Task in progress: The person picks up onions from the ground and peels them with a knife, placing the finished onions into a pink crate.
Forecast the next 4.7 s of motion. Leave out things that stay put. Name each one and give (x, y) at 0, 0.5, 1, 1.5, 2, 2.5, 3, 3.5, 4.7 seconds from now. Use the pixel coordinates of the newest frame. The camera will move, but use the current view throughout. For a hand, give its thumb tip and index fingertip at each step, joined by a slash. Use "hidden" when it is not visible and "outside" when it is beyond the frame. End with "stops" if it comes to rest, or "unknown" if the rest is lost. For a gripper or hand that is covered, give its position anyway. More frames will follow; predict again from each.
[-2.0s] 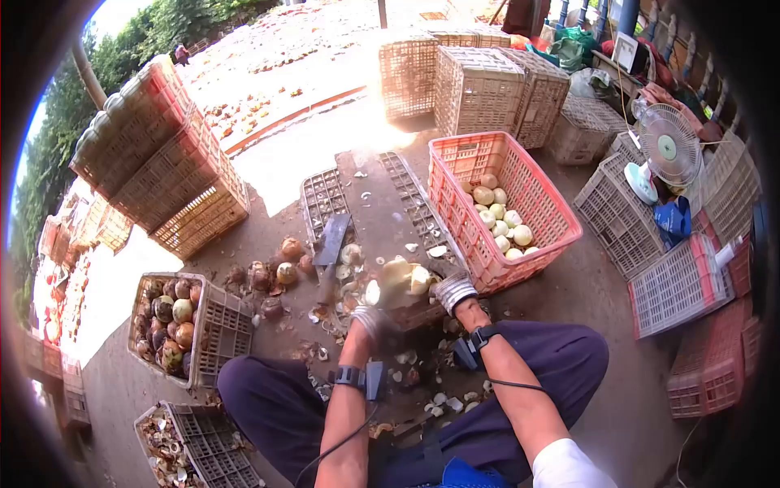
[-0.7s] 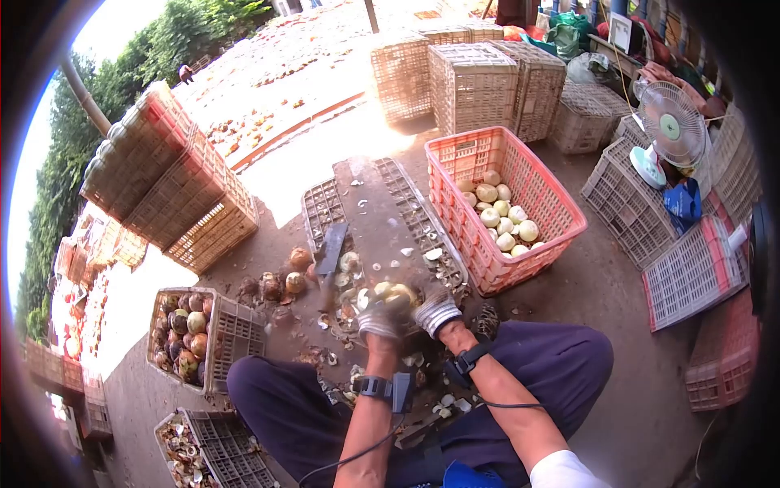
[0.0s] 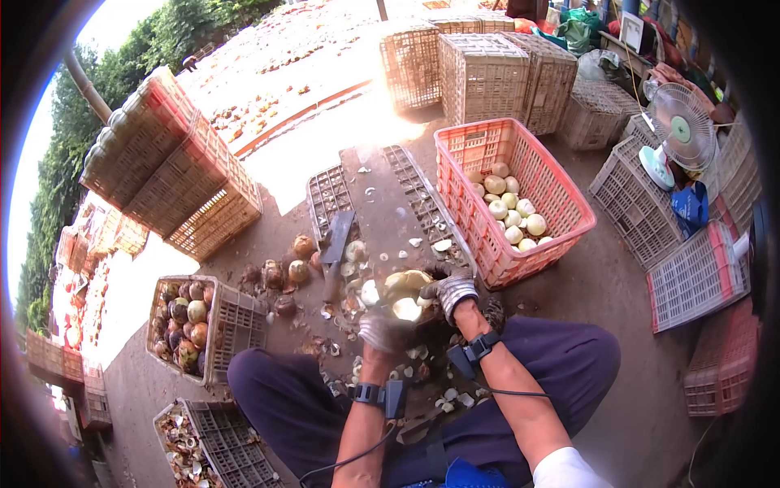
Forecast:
pale peeled onion: (407, 309) (395, 313) (371, 327) (373, 343) (355, 349) (335, 355) (315, 361) (367, 348) (393, 342)
golden onion skin: (408, 283) (397, 268) (393, 269) (311, 292) (216, 316) hidden hidden hidden hidden
left hand: (405, 327)/(404, 315) (396, 336)/(397, 325) (376, 345)/(374, 337) (365, 344)/(366, 334) (345, 353)/(344, 339) (323, 350)/(320, 336) (317, 367)/(310, 350) (375, 366)/(356, 330) (374, 359)/(364, 349)
right hand: (421, 292)/(422, 273) (410, 266)/(413, 255) (391, 287)/(409, 251) (377, 278)/(386, 257) (214, 310)/(221, 315) (115, 405)/(118, 392) (339, 314)/(336, 315) (384, 342)/(375, 339) (397, 363)/(391, 328)

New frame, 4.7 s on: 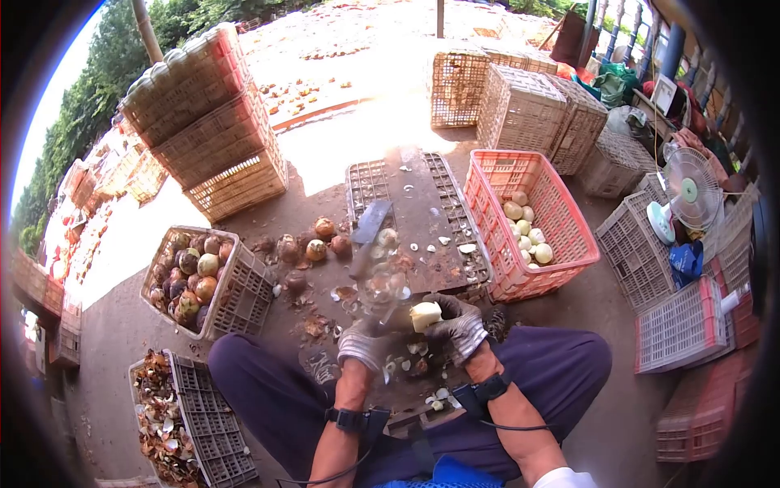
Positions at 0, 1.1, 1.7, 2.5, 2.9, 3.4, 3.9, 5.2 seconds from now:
pale peeled onion: (425, 316) (408, 326) (412, 325) (433, 315) (435, 311) (424, 320) (427, 319) (431, 318)
small curved knife: hidden hidden hidden (413, 316) (412, 321) (426, 330) (392, 312) (420, 321)
left hand: (396, 335)/(386, 325) (410, 342)/(411, 331) (413, 334)/(400, 316) (415, 343)/(410, 342) (413, 338)/(408, 339) (408, 347)/(409, 341) (396, 339)/(391, 338) (418, 343)/(408, 340)
right hand: (427, 334)/(425, 303) (417, 338)/(412, 310) (405, 343)/(409, 308) (422, 337)/(435, 292) (427, 334)/(434, 292) (429, 335)/(424, 307) (432, 334)/(429, 307) (447, 302)/(428, 309)

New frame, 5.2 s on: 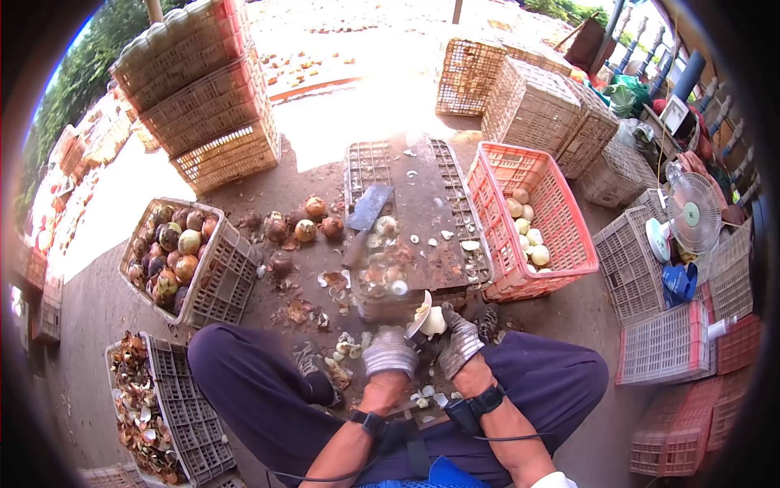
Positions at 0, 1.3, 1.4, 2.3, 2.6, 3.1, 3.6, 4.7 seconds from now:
pale peeled onion: (431, 321) (456, 313) (455, 314) (468, 313) (469, 307) (486, 303) (508, 292) hidden
small curved knife: (417, 321) (370, 294) (369, 294) (363, 299) (381, 319) (393, 330) (405, 310) hidden
left hand: (413, 345)/(403, 340) (379, 312)/(384, 315) (379, 319)/(382, 322) (361, 332)/(356, 333) (384, 344)/(377, 345) (387, 367)/(367, 361) (419, 343)/(407, 333) (198, 242)/(191, 229)
right hand: (450, 305)/(428, 310) (478, 298)/(456, 302) (477, 299)/(455, 304) (489, 300)/(470, 302) (490, 296)/(476, 297) (509, 295)/(494, 292) (531, 284)/(514, 280) (414, 282)/(409, 280)

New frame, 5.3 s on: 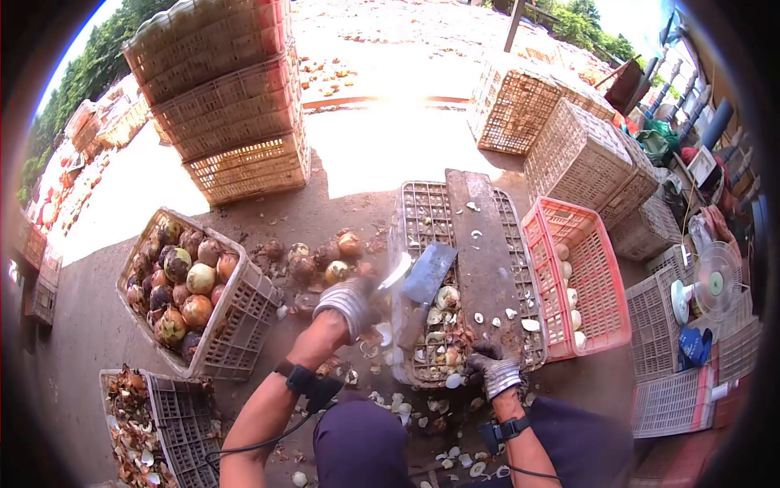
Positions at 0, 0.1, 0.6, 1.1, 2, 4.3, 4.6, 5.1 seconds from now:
small curved knife: (390, 276) (430, 277) (459, 298) stops
reddish-brown onion: (301, 267) (301, 267) (301, 267) (301, 267) (301, 267) (298, 257) (335, 296) (340, 303)
brown onion with pale top: (299, 254) (299, 254) (299, 254) (301, 247) (361, 389) stops
left hand: (380, 321)/(378, 294) (419, 310)/(413, 292) (422, 304)/(423, 291) (312, 258)/(302, 243) (329, 295)/(318, 282) (310, 259)/(303, 252) (336, 298)/(336, 286) (375, 277)/(371, 265)

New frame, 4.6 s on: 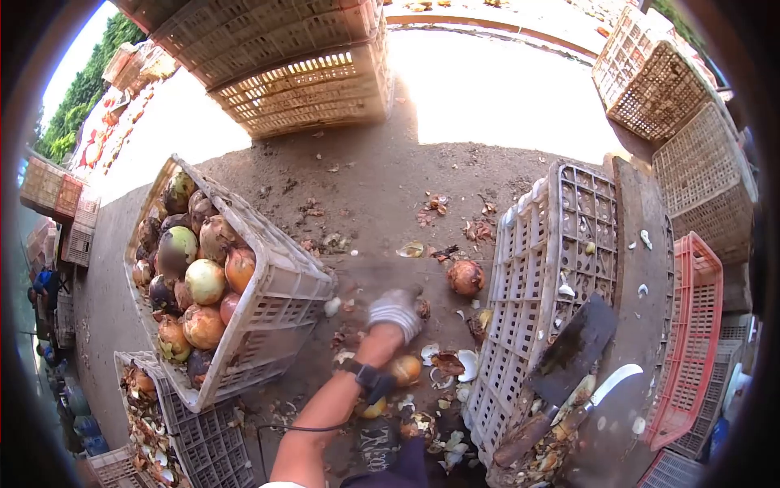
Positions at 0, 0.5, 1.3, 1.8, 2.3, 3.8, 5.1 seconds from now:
cleaver with wooden handle: (569, 359) (569, 359) (569, 359) (569, 359) (569, 359) (565, 361) (560, 449)
reddish-brown onion: (412, 305) (416, 318) (422, 339) (413, 378) outside outside (596, 456)
red onion: (464, 277) (473, 276) (452, 315) stops
left hand: (412, 309)/(415, 288) (477, 293)/(474, 269) (435, 360)/(431, 325) (421, 402)/(427, 372) outside outside outside
right hand: (567, 472)/(576, 463) (569, 477)/(579, 461) (568, 478)/(575, 462) (570, 478)/(576, 464) (567, 475)/(576, 454) outside (592, 487)/(615, 464)

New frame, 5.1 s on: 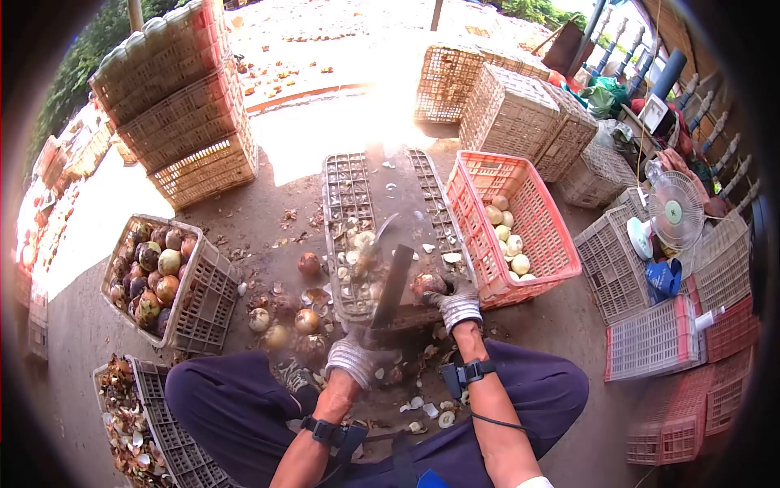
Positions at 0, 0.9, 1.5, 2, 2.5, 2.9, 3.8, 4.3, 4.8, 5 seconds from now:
cleaver with wooden handle: (391, 290) (415, 281) (420, 288) (413, 286) (404, 290) (405, 288) (412, 278) (414, 279) (438, 300) (435, 301)
reddish-brown onion: (429, 288) (429, 286) (441, 290) (445, 293) (448, 276) (429, 285) (447, 295) (444, 288) (449, 293) (448, 294)
left hand: (396, 356)/(378, 336) (395, 342)/(389, 337) (395, 340)/(391, 336) (391, 346)/(385, 345) (390, 348)/(380, 346) (392, 339)/(381, 329) (399, 338)/(394, 320) (389, 334)/(379, 320) (392, 344)/(390, 336) (390, 346)/(386, 339)
right hand: (426, 295)/(437, 277) (421, 296)/(436, 273) (434, 304)/(445, 270) (445, 297)/(456, 283) (460, 280)/(455, 268) (435, 290)/(438, 272) (456, 301)/(456, 283) (447, 306)/(454, 276) (436, 304)/(453, 277) (434, 298)/(453, 280)

